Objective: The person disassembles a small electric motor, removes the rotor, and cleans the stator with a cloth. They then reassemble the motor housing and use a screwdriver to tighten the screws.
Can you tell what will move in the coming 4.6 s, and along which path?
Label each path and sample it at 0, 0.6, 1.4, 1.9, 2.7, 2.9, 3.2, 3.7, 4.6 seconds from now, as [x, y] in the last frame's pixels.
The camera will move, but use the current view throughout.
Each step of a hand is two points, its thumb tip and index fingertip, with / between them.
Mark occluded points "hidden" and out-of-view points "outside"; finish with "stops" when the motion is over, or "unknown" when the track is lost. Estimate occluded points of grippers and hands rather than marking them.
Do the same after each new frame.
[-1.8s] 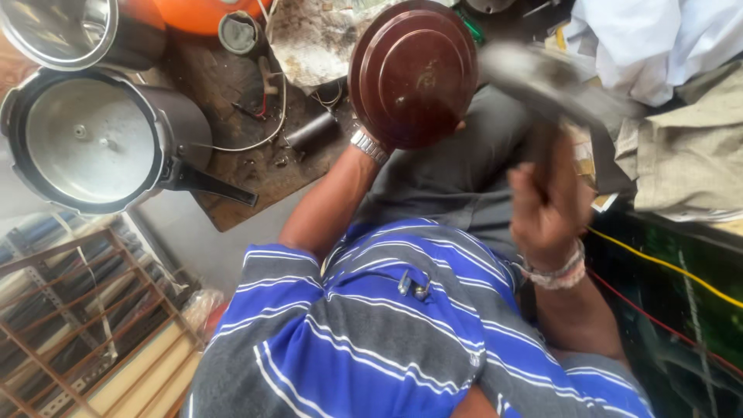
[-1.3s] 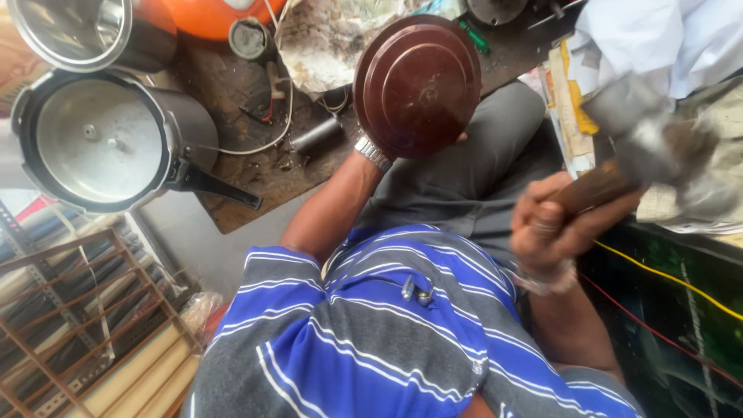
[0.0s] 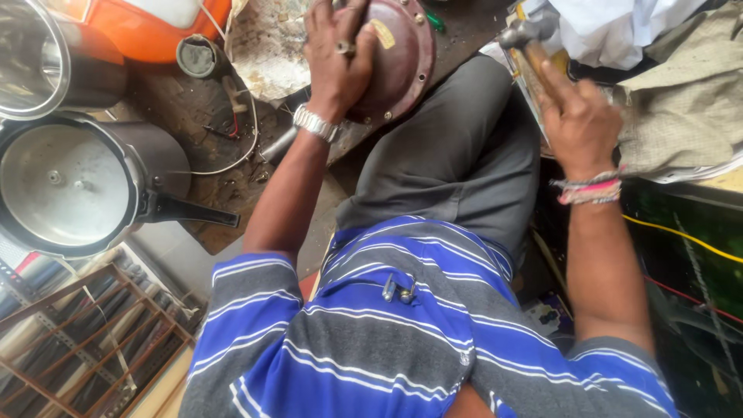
maroon round motor housing: [377, 56] [391, 51] [389, 52] [383, 58] [352, 62] stops
ball-peen hammer with wooden handle: [540, 64] [556, 43] stops
left hand: [366, 33]/[364, 1] [402, 83]/[359, 11] [401, 105]/[362, 20] [400, 107]/[363, 21] [287, 134]/[284, 130] [304, 134]/[286, 115] [319, 125]/[293, 101] [330, 132]/[307, 109] [73, 262]/[82, 191]
right hand: [543, 97]/[546, 66] [504, 62]/[491, 41] [378, 15]/[362, 10] [430, 11]/outside [468, 13]/outside [469, 13]/outside [468, 6]/outside outside outside

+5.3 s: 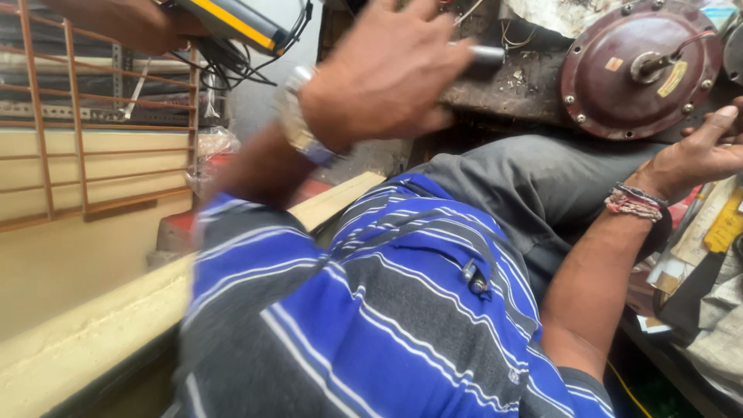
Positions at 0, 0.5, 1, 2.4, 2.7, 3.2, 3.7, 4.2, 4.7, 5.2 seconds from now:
grey and yellow power strip: [232, 21] outside hidden [614, 61] [613, 48] [607, 52] [585, 50] [535, 30] [493, 14] [437, 8]
left hand: [431, 107]/[436, 58] [222, 1]/outside [295, 10]/[287, 12] [546, 228]/[552, 219] [541, 28]/[543, 13] [531, 42]/[529, 32] [544, 41]/[541, 28] outside/[532, 9] outside outside
right hand: [726, 114]/[727, 106] [709, 122]/[738, 119] [707, 127]/[708, 122] [624, 104]/[549, 71] [611, 64]/[579, 75] [607, 76]/[566, 54] [570, 84]/[564, 47] [584, 101]/[569, 61] [562, 99]/[561, 68] [534, 95]/[547, 70]

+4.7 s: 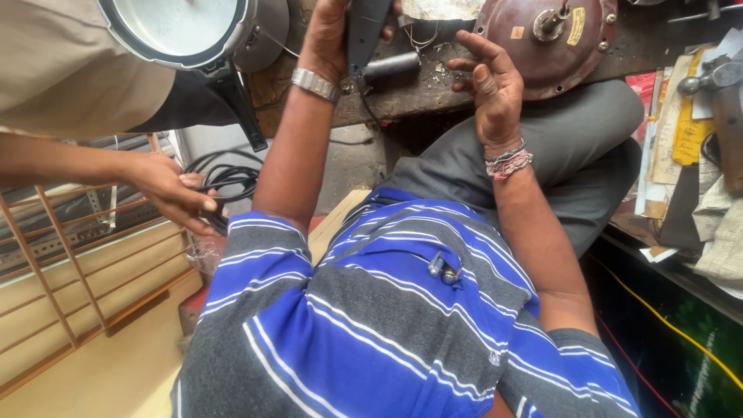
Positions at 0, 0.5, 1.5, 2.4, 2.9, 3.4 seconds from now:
grey and yellow power strip: [366, 26] [318, 35] hidden outside stops
small metal screw: hidden hidden hidden [383, 97] [484, 46] [542, 90]
left hand: outside outside [328, 22]/[322, 11] [385, 103]/[376, 105] [481, 56]/[474, 53] [533, 93]/[533, 85]
right hand: [480, 70]/[472, 38] [457, 73]/[461, 44] [458, 71]/[462, 44] [436, 110]/[436, 93] [652, 77]/[662, 71] [668, 57]/[672, 70]

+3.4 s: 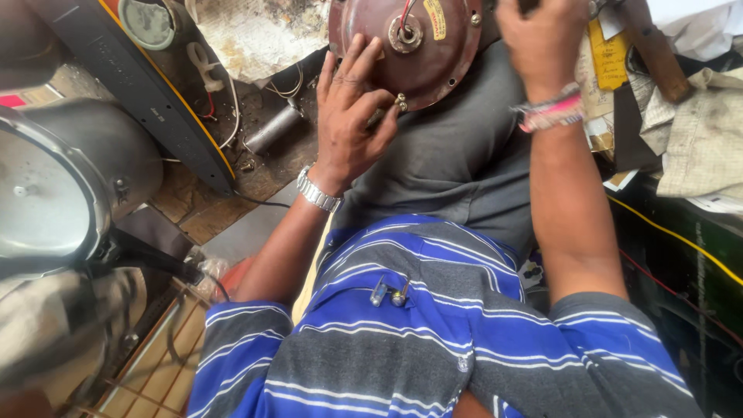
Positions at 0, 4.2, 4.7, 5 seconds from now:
green-handled screwdriver: hidden [442, 129] [488, 65] [510, 70]
left hand: [394, 106]/[389, 101] [436, 40]/[406, 7] unknown
right hand: outside/[525, 0] [426, 120]/[439, 107] [500, 29]/[495, 34] [510, 75]/[508, 61]

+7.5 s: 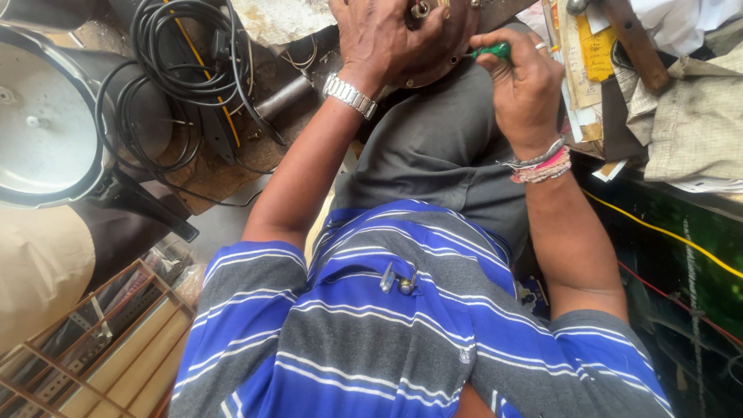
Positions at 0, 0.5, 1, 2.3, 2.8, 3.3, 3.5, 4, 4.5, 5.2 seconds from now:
maroon round motor housing: [416, 26] [414, 25] hidden [396, 19] stops
green-handled screwdriver: [490, 50] [472, 52] [515, 9] hidden hidden hidden hidden hidden hidden hidden
small metal screw: hidden hidden hidden hidden hidden [326, 35] [340, 31] [340, 42] stops
small metal screw: hidden hidden hidden hidden hidden hidden [463, 42] [460, 55] [445, 61] hidden
right hand: [474, 51]/[486, 35] [454, 55]/[463, 40] [496, 25]/[500, 2] [289, 79]/[268, 60] unknown

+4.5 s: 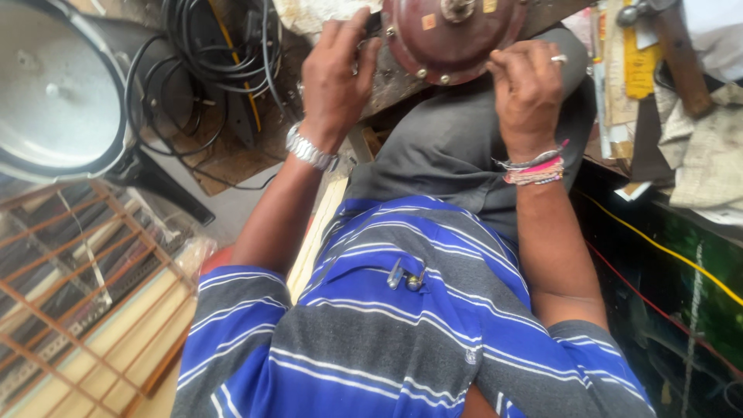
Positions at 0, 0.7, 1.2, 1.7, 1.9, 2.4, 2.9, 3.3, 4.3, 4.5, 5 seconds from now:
maroon round motor housing: [454, 21] [454, 21] [454, 21] [454, 21] [454, 21] [450, 13] stops
small metal screw: [490, 60] hidden hidden [432, 96] [465, 95] outside [511, 16] [504, 22] stops
left hand: [374, 41]/[364, 12] [252, 101]/[253, 106] [254, 106]/[255, 112] [429, 105]/[429, 113] [451, 86]/[452, 90] [456, 66]/outside [452, 73]/outside stops
right hand: [498, 64]/[501, 57] [479, 60]/[495, 43] [408, 112]/[410, 106] [434, 111]/[437, 84] [470, 100]/[478, 79] [542, 5]/outside [512, 14]/[526, 9] [505, 23]/[513, 25] [509, 25]/[512, 11] [501, 22]/[516, 12] [504, 20]/[517, 9]

